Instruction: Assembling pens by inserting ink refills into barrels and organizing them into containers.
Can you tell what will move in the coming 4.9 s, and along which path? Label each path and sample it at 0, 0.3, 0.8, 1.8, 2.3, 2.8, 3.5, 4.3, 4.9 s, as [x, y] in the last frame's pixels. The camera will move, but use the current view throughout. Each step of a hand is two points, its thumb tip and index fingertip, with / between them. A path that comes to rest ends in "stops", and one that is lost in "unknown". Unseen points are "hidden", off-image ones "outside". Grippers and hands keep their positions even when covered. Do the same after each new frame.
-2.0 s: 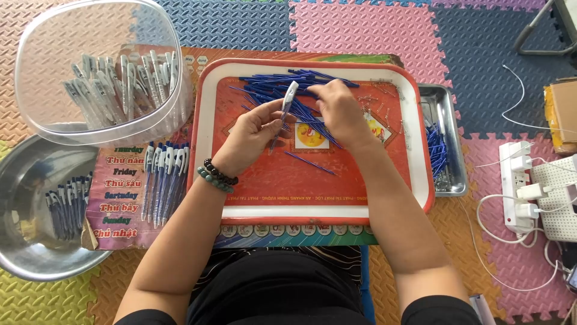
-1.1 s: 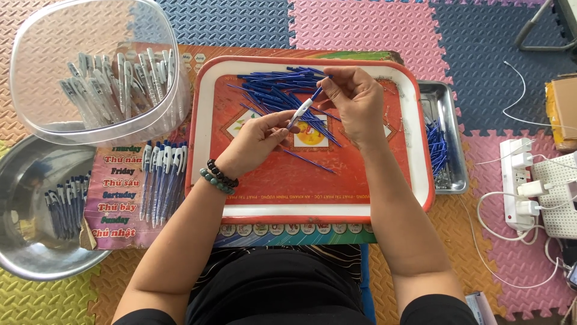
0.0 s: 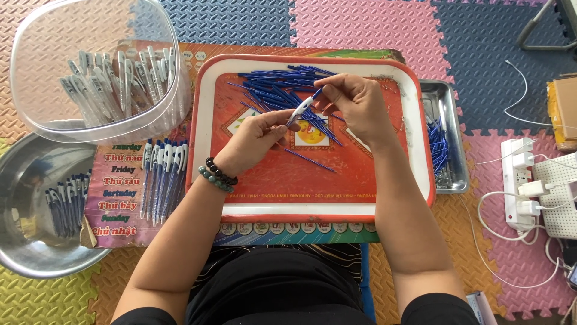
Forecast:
clear pen barrel with white clip: [297, 114] [296, 114] [296, 114] [297, 114] [287, 107] [197, 117] [152, 172] hidden hidden
blue pen plunger: [317, 93] [313, 97] [313, 98] [314, 99] [302, 86] [210, 93] hidden hidden hidden
left hand: [282, 129]/[294, 109] [282, 129]/[293, 110] [281, 129]/[292, 110] [281, 129]/[294, 111] [275, 123]/[283, 102] [191, 144]/[192, 116] [148, 166]/[139, 154] [116, 45]/[99, 59] [294, 140]/[299, 115]
right hand: [324, 87]/[319, 85] [315, 93]/[312, 97] [313, 92]/[313, 106] [315, 96]/[308, 97] [352, 72]/[349, 65] [382, 105]/[381, 103] [375, 97]/[376, 97] [351, 87]/[350, 83] [325, 87]/[328, 82]

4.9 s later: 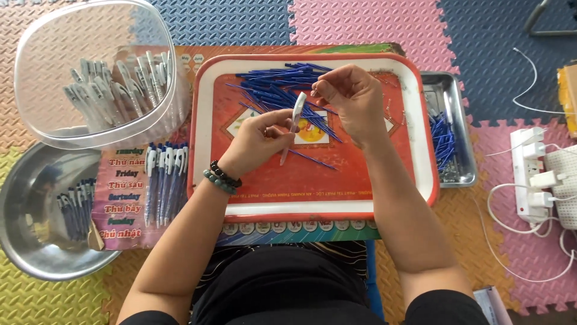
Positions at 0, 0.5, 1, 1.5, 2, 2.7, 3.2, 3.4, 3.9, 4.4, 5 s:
clear pen barrel with white clip: [295, 119] [295, 122] [283, 113] [271, 106] [291, 124] [290, 122] [249, 89] [255, 95] [264, 103] [287, 118] [293, 121]
blue ink refill: hidden hidden hidden hidden [333, 74] [289, 125] hidden hidden hidden hidden hidden
blue pen plunger: hidden hidden hidden hidden hidden hidden hidden hidden [282, 111] [313, 90] [311, 97]
left hand: [291, 138]/[295, 113] [289, 142]/[295, 117] [280, 131]/[284, 105] [272, 123]/[270, 99] [283, 143]/[291, 121] [281, 142]/[289, 116] [254, 107]/[247, 80] [258, 112]/[253, 85] [263, 122]/[262, 95] [277, 137]/[285, 113] [281, 139]/[288, 117]
right hand: [318, 83]/[321, 79] [315, 86]/[315, 85] [303, 94]/[302, 95] [294, 104]/[296, 105] [340, 69]/[364, 39] [304, 92]/[306, 81] [282, 112]/[281, 111] [289, 112]/[290, 110] [291, 111]/[294, 110] [326, 77]/[330, 75] [317, 81]/[322, 77]

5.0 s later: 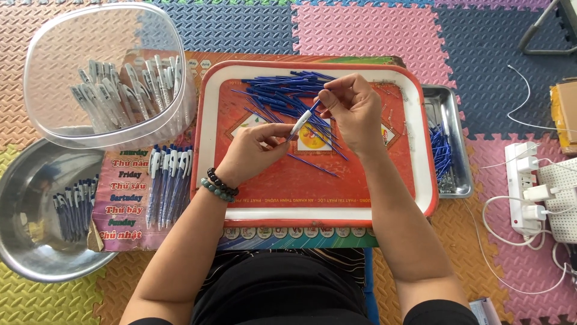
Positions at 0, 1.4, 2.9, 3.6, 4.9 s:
clear pen barrel with white clip: [297, 128] [295, 121] [261, 108] [166, 173] hidden
left hand: [284, 146]/[292, 124] [283, 136]/[288, 119] [248, 128]/[255, 108] [169, 188]/[160, 173] [284, 98]/[281, 89]
right hand: [322, 91]/[327, 87] [314, 102]/[311, 105] [363, 117]/[366, 116] [364, 117]/[364, 114] [329, 100]/[333, 94]

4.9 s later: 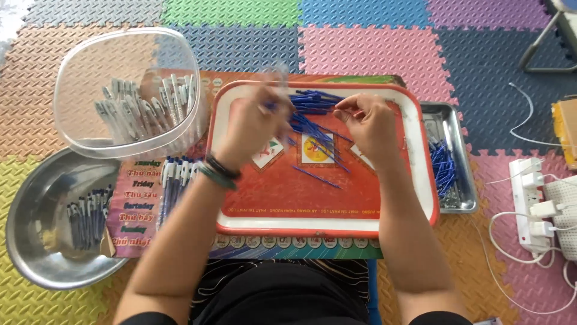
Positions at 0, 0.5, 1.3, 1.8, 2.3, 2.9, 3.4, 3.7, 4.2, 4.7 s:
clear pen barrel with white clip: [282, 90] [309, 133] [288, 121] [301, 137] [305, 138] [292, 124] [292, 126] [301, 134] [306, 135] [307, 134]
blue ink refill: hidden hidden [300, 131] [342, 96] [334, 99] hidden hidden hidden hidden hidden
blue pen plunger: hidden hidden hidden hidden hidden hidden hidden [332, 100] [325, 111] [323, 114]
left hand: [290, 112]/[288, 103] [306, 148]/[309, 124] [289, 134]/[287, 110] [296, 151]/[302, 129] [299, 154]/[306, 131] [290, 139]/[290, 112] [289, 141]/[290, 116] [295, 149]/[299, 123] [298, 152]/[303, 127] [301, 148]/[304, 129]
right hand: [333, 114]/[337, 108] [326, 108]/[332, 105] [310, 131]/[309, 131] [340, 96]/[358, 73] [333, 103]/[352, 75] [310, 121]/[311, 119] [316, 122]/[316, 120] [328, 109]/[334, 84] [327, 105]/[328, 97] [329, 107]/[330, 98]

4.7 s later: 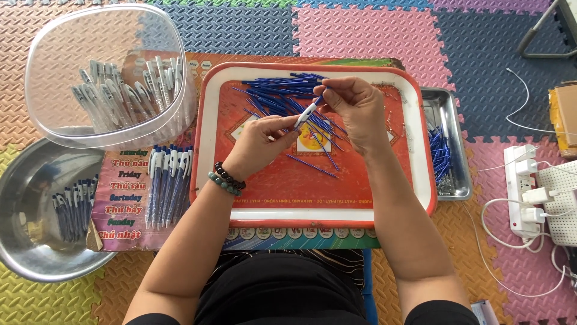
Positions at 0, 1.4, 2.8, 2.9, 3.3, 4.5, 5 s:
clear pen barrel with white clip: [301, 120] [300, 119] [170, 172] [170, 172] [170, 175] hidden hidden
left hand: [294, 136]/[297, 115] [293, 133]/[296, 114] [168, 185]/[166, 169] [169, 183]/[160, 168] [124, 70]/[127, 69] [297, 144]/[300, 117] [297, 144]/[301, 117]
right hand: [325, 92]/[326, 82] [317, 100]/[317, 102] [356, 110]/[359, 109] [357, 109]/[359, 110] [355, 109]/[360, 110] [325, 96]/[332, 92] [314, 110]/[315, 109]

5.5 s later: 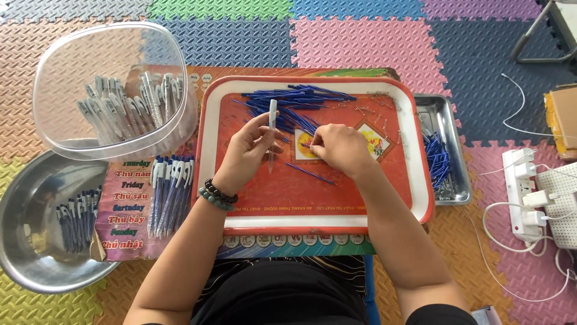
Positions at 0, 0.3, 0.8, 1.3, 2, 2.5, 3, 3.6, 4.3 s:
clear pen barrel with white clip: [272, 125] [282, 125] [287, 131] [291, 138] [281, 126] [267, 120] [270, 122] [286, 133] [288, 133]
blue ink refill: [307, 146] [290, 142] [304, 137] [339, 95] hidden hidden hidden hidden hidden
blue pen plunger: hidden hidden hidden hidden hidden hidden [279, 139] [311, 102] [305, 112]
left hand: [271, 131]/[274, 111] [277, 136]/[278, 119] [281, 142]/[284, 123] [285, 146]/[290, 128] [277, 136]/[281, 115] [263, 128]/[266, 111] [265, 130]/[269, 114] [279, 143]/[284, 126] [279, 144]/[285, 127]
right hand: [315, 150]/[318, 148] [299, 146]/[300, 142] [294, 140]/[302, 131] [359, 80]/[366, 66] [303, 109]/[288, 100] [293, 129]/[297, 127] [291, 137]/[284, 134] [309, 105]/[318, 82] [310, 106]/[305, 97]

